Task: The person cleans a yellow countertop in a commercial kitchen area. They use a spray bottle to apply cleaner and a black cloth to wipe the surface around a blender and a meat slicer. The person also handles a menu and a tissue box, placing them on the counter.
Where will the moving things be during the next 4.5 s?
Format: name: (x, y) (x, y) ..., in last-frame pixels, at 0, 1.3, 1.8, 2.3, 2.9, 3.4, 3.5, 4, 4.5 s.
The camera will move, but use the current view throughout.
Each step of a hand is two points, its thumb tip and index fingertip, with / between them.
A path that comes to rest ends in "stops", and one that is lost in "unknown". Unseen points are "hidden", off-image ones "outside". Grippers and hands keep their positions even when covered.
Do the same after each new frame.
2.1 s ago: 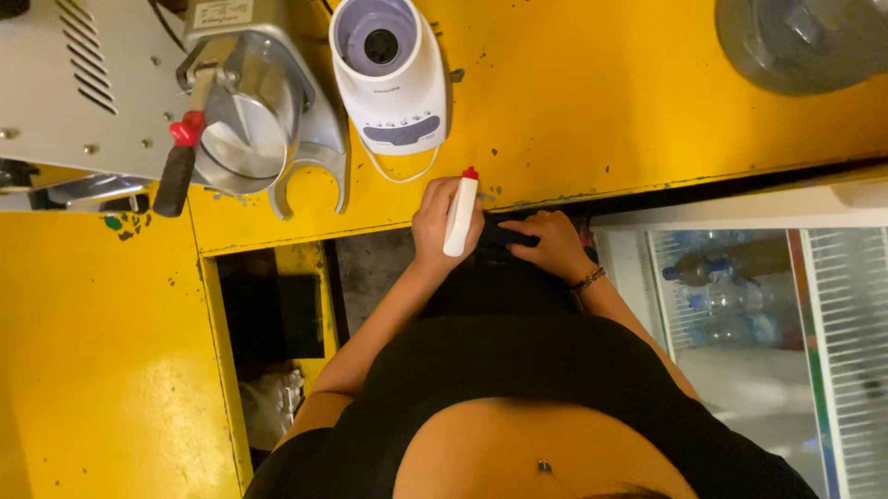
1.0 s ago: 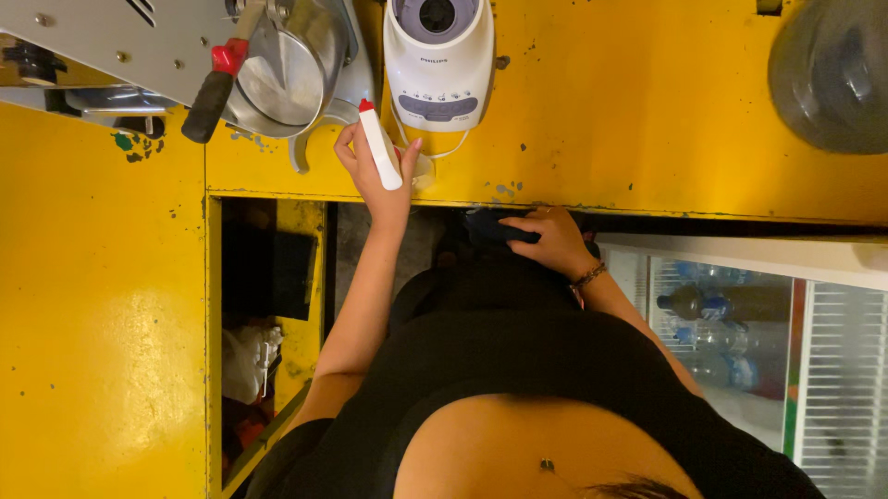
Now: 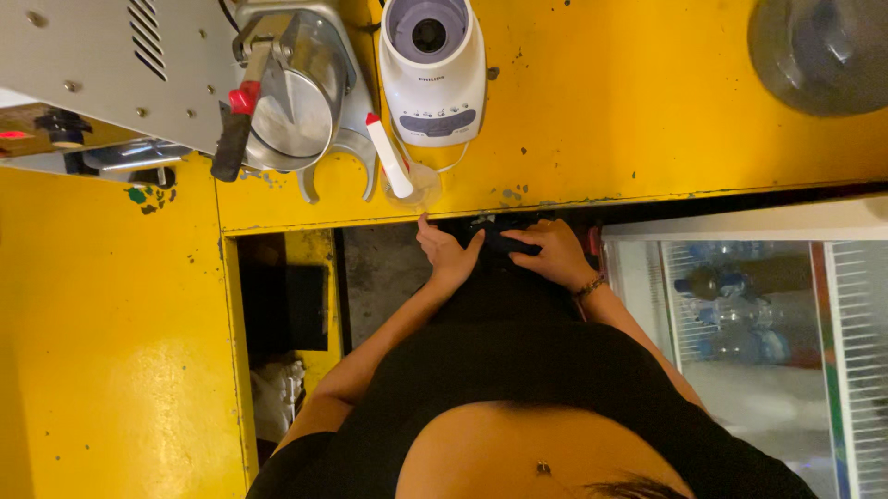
black cloth: (505, 240) (530, 182) (519, 188) (518, 185) (524, 185) (607, 148) (646, 146) (656, 150) (544, 143)
left hand: (480, 232)/(422, 217) (557, 261)/(521, 196) (555, 208)/(535, 231) (546, 209)/(531, 235) (564, 214)/(541, 232) (573, 224)/(552, 236) (571, 224)/(549, 236) (540, 224)/(515, 240) (526, 222)/(499, 240)
right hand: (512, 258)/(506, 234) (501, 211)/(499, 175) (505, 228)/(493, 190) (504, 225)/(490, 187) (503, 215)/(490, 183) (580, 167)/(601, 120) (619, 151)/(653, 104) (625, 143)/(670, 106) (512, 162)/(516, 116)

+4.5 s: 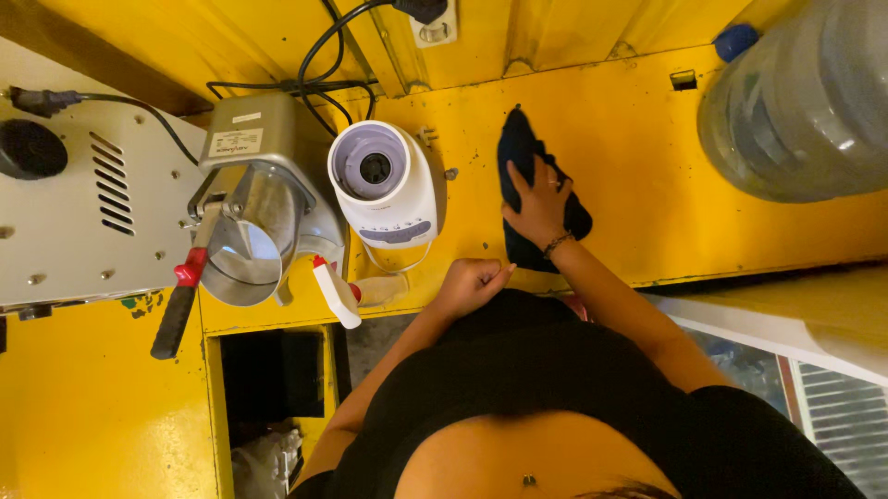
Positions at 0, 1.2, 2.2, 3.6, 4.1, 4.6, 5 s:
black cloth: (537, 190) (586, 155) (609, 183) (476, 221) (498, 228) (579, 211) (627, 199)
left hand: (512, 269)/(486, 284) (500, 272)/(477, 288) (508, 277)/(483, 292) (514, 285)/(493, 290) (513, 277)/(513, 272) (506, 280)/(504, 276) (501, 279)/(498, 277)
right hand: (505, 205)/(511, 163) (570, 150)/(576, 118) (562, 185)/(619, 161) (478, 262)/(454, 237) (491, 266)/(482, 239) (579, 245)/(568, 216) (608, 222)/(613, 193)

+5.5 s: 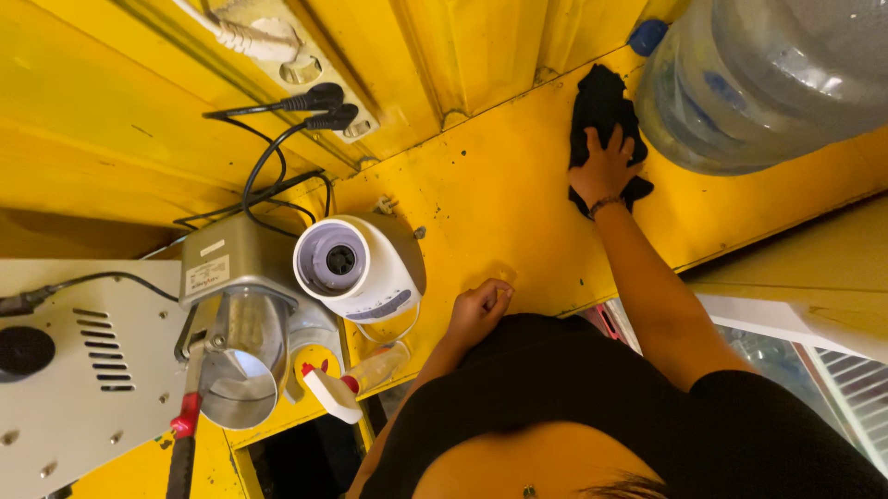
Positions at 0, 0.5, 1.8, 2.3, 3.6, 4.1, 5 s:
black cloth: (606, 141) (533, 150) (608, 178) (569, 225) (501, 161) (496, 164) (514, 218)
right hand: (576, 170)/(589, 130) (514, 191)/(510, 150) (618, 205)/(595, 193) (572, 255)/(545, 245) (486, 185)/(473, 172) (484, 187)/(467, 169) (499, 246)/(483, 221)

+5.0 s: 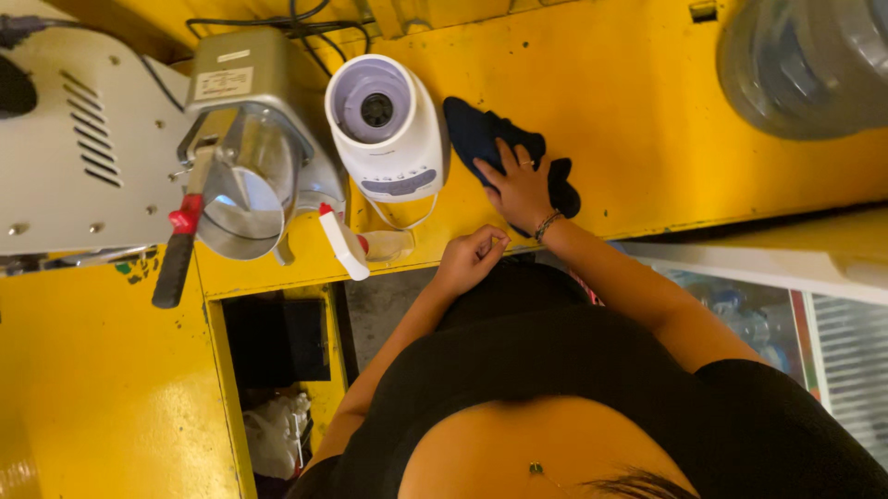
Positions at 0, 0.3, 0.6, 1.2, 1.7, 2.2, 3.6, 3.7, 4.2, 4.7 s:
black cloth: (509, 162) (494, 186) (509, 193) (638, 140) (576, 168) (550, 180) (604, 97) (607, 97) (604, 123) (615, 168)
left hand: (505, 244)/(502, 240) (510, 243)/(507, 241) (511, 248)/(511, 243) (515, 249)/(513, 245) (520, 247)/(517, 242) (510, 254)/(510, 250) (491, 258)/(488, 256) (493, 260)/(490, 256) (500, 263)/(497, 259) (506, 260)/(503, 256)
right hand: (489, 191)/(477, 162) (484, 229)/(470, 196) (504, 230)/(494, 203) (606, 169)/(625, 137) (532, 213)/(560, 171) (524, 217)/(530, 185) (576, 113)/(590, 83) (577, 118)/(591, 88) (575, 156)/(585, 124) (583, 189)/(607, 166)

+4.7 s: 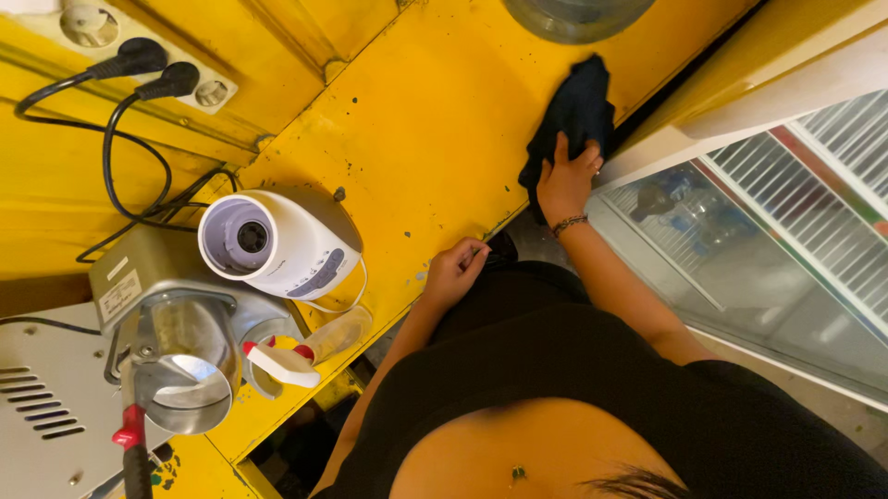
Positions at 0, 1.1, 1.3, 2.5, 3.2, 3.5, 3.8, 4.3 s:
black cloth: (569, 134) (666, 67) (654, 73) (409, 213) (513, 126) (561, 86) (550, 76) (465, 99)
left hand: (486, 254)/(482, 251) (481, 244)/(478, 244) (483, 241)/(480, 241) (459, 253)/(454, 251) (460, 258)/(458, 255) (455, 260)/(452, 257) stops
right hand: (546, 163)/(560, 134) (632, 75)/(668, 53) (616, 85)/(648, 59) (431, 264)/(412, 244) (513, 165)/(510, 140) (542, 123)/(549, 82) (519, 105)/(532, 66) (454, 138)/(443, 100)

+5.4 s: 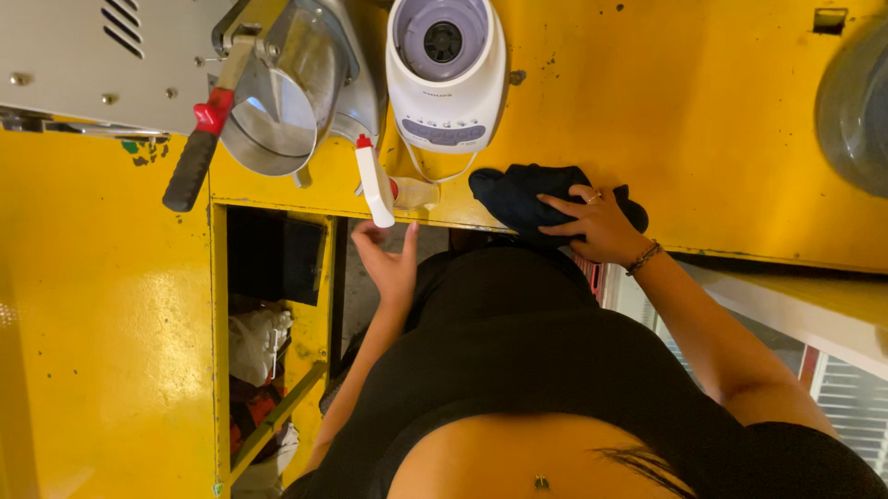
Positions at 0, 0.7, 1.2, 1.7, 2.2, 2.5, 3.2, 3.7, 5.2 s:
clear spray bottle with white and red trigger head: (393, 187) (403, 204) (399, 220) (395, 217) (439, 224) (482, 233) (495, 238) (494, 245) (335, 371)
black cloth: (552, 202) (530, 202) (470, 187) (522, 199) (653, 162) (657, 163) (606, 81) (557, 118) (389, 288)
left hand: (415, 227)/(378, 225) (413, 210)/(391, 198) (412, 226)/(375, 209) (405, 220)/(370, 206) (449, 230)/(428, 209) (493, 238)/(475, 208) (509, 242)/(487, 214) (508, 248)/(481, 223) (336, 382)/(304, 382)
right hand: (573, 247)/(546, 236) (549, 234)/(519, 228) (486, 223)/(463, 211) (538, 242)/(515, 222) (641, 197)/(636, 171) (643, 195)/(641, 168) (590, 112)/(586, 82) (541, 164)/(536, 127) (405, 328)/(391, 311)

